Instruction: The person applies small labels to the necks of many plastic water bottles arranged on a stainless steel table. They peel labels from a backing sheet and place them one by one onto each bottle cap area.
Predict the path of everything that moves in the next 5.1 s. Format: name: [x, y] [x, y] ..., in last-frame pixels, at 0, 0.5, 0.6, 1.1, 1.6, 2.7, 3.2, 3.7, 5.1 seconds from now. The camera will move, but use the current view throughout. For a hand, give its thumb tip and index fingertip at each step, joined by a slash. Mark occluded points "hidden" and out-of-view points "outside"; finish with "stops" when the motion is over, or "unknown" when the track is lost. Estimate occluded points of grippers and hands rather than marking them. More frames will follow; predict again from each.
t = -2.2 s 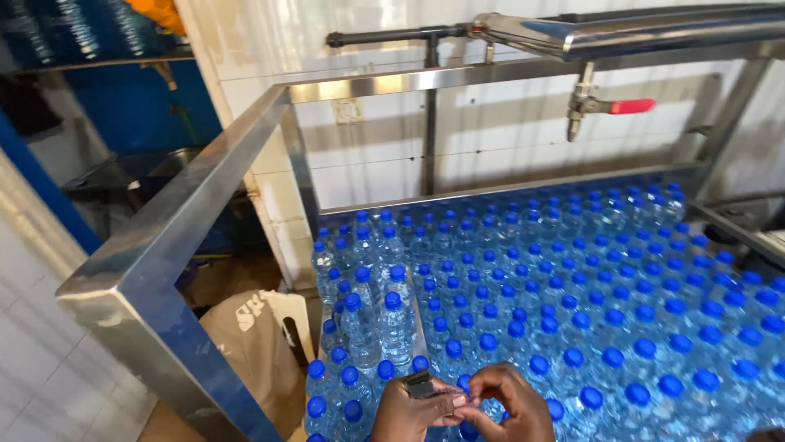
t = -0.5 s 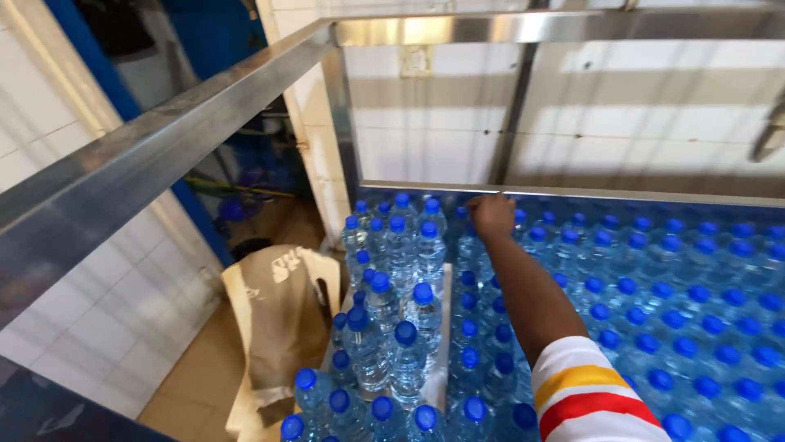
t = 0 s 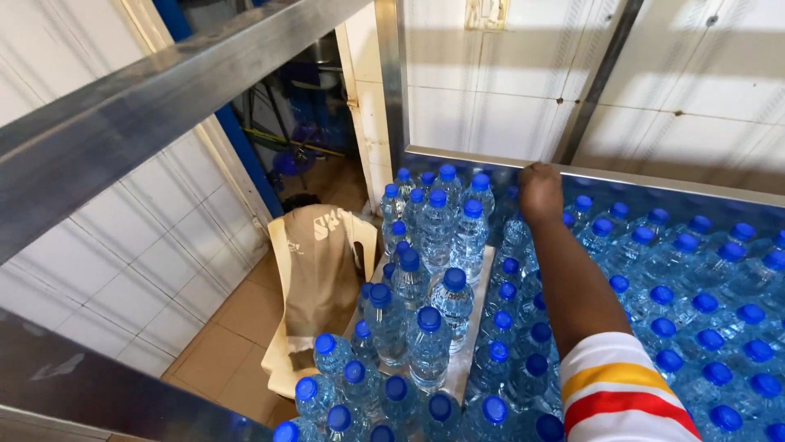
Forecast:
stack of small clear labels: hidden [397, 423] [373, 408] outside outside outside outside [448, 421] [439, 417]
right hand: [523, 174]/[524, 181] [497, 192]/[513, 160] [511, 187]/[524, 153] outside outside [473, 334]/[467, 338] [508, 380]/[466, 344] [484, 394]/[480, 394] [484, 301]/[480, 302]

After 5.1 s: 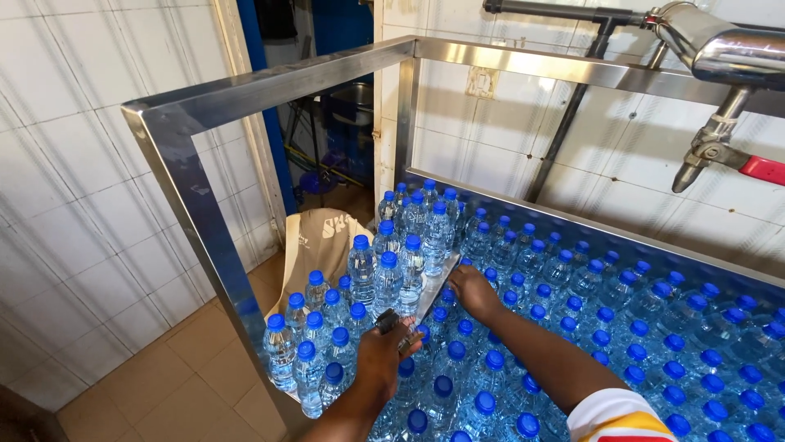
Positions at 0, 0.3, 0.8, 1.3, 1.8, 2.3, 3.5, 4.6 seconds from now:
left hand: [408, 323]/[411, 318] [404, 322]/[405, 316] [418, 318]/[416, 315] [419, 321]/[417, 319] [416, 333]/[415, 337] [409, 333]/[410, 338] [394, 329]/[400, 318] [411, 320]/[410, 319]
right hand: [447, 281]/[444, 283] [443, 311]/[438, 285] [414, 330]/[413, 311] [444, 294]/[448, 292] [455, 269]/[468, 285] [473, 276]/[471, 281] [453, 289]/[447, 265] [426, 315]/[425, 312]

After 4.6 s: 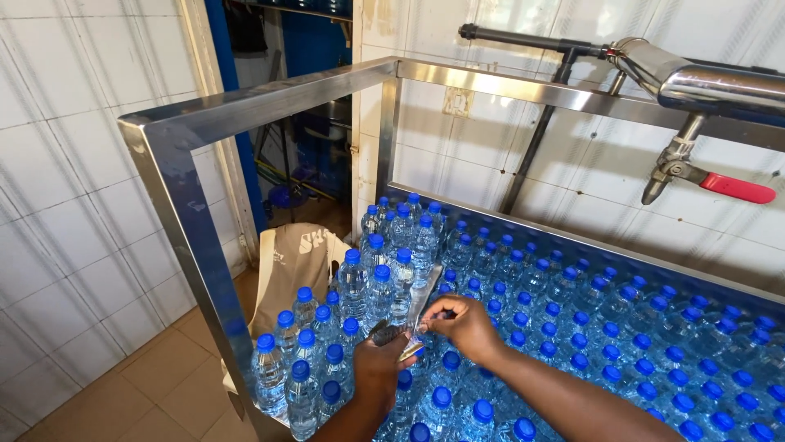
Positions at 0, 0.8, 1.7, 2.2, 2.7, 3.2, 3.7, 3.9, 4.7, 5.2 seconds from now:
stack of small clear labels: [394, 338] [385, 355] [382, 356] [436, 387] [451, 441] outside [508, 420] [453, 353] [421, 320] [420, 316]
left hand: [409, 332]/[407, 331] [402, 347]/[401, 346] [396, 348]/[396, 343] [459, 385]/[456, 385] outside outside [533, 425]/[529, 414] [475, 349]/[467, 345] [431, 312]/[432, 313] [430, 312]/[428, 310]
right hand: [422, 326]/[422, 323] [454, 268]/[449, 270] [430, 272]/[445, 248] [461, 427]/[470, 383] outside outside [560, 437]/[532, 419] [510, 345]/[491, 336] [456, 356]/[436, 332] [466, 302]/[450, 288]

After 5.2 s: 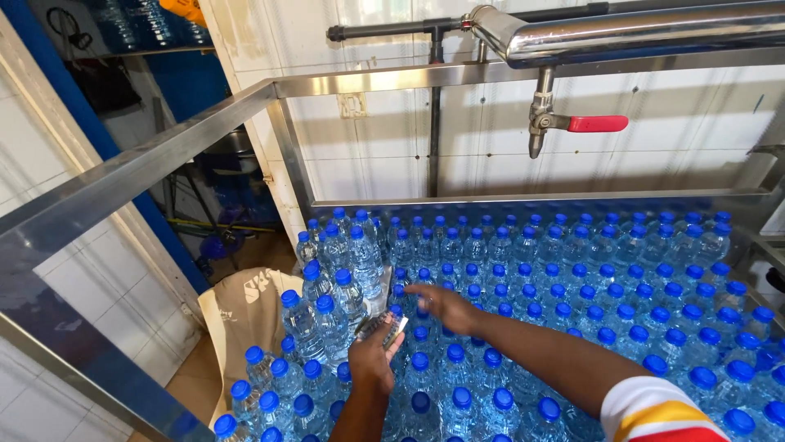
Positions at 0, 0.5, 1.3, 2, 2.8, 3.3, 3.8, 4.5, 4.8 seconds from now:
stack of small clear labels: [381, 328] [391, 306] [383, 292] [389, 293] [394, 294] [392, 296] [387, 293] [388, 293] [394, 291]
left hand: [389, 321]/[387, 319] [412, 309]/[402, 301] [392, 292]/[393, 293] [393, 286]/[391, 288] [407, 288]/[403, 288] [403, 295]/[401, 297] [395, 289]/[393, 286] [397, 289]/[393, 287] [403, 284]/[394, 280]
right hand: [419, 300]/[402, 288] [411, 300]/[408, 297] [424, 307]/[422, 306] [419, 331]/[408, 309] [413, 286]/[411, 279] [418, 288]/[403, 291] [423, 289]/[419, 290] [407, 270]/[403, 281] [407, 285]/[406, 285]

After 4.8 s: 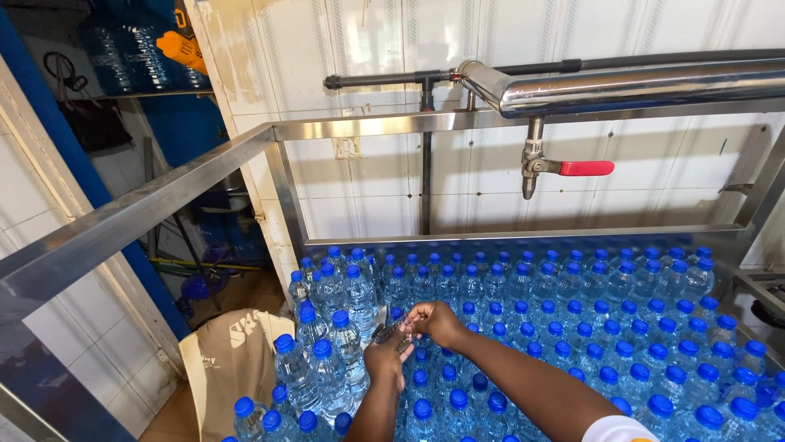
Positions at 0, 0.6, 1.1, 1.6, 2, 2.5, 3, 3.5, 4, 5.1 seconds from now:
right hand: [405, 327]/[405, 326] [412, 323]/[407, 319] [425, 301]/[420, 300] [419, 310]/[420, 305] [407, 327]/[409, 300] [398, 307]/[395, 324] [410, 326]/[410, 324] [415, 321]/[407, 329] [449, 302]/[443, 305] [417, 330]/[414, 323]

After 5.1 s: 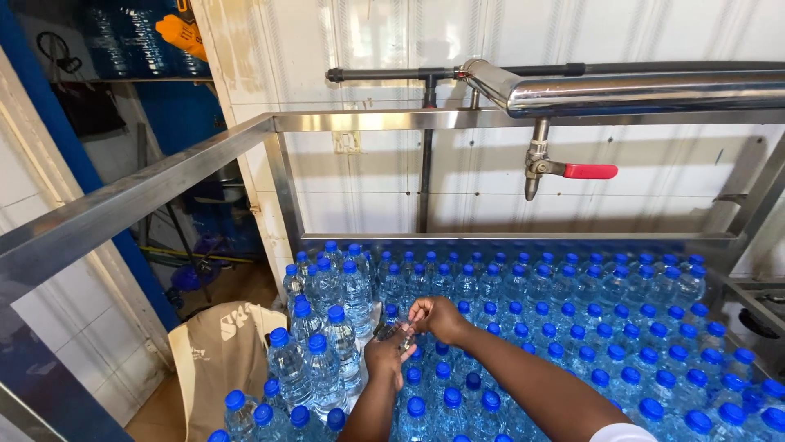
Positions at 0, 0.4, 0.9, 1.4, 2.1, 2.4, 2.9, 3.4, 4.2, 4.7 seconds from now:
left hand: [408, 327]/[397, 322] [411, 333]/[390, 331] [408, 333]/[401, 331] [406, 333]/[399, 333] [407, 332]/[401, 331] [406, 331]/[405, 327] [416, 333]/[412, 334] [418, 337]/[414, 328] [417, 344]/[415, 343] [411, 336]/[407, 337]
right hand: [411, 329]/[409, 322] [417, 325]/[411, 324] [413, 325]/[415, 324] [443, 314]/[436, 313] [430, 329]/[424, 314] [423, 342]/[428, 313] [421, 325]/[416, 319] [424, 338]/[421, 327] [447, 329]/[440, 330] [436, 338]/[438, 330]

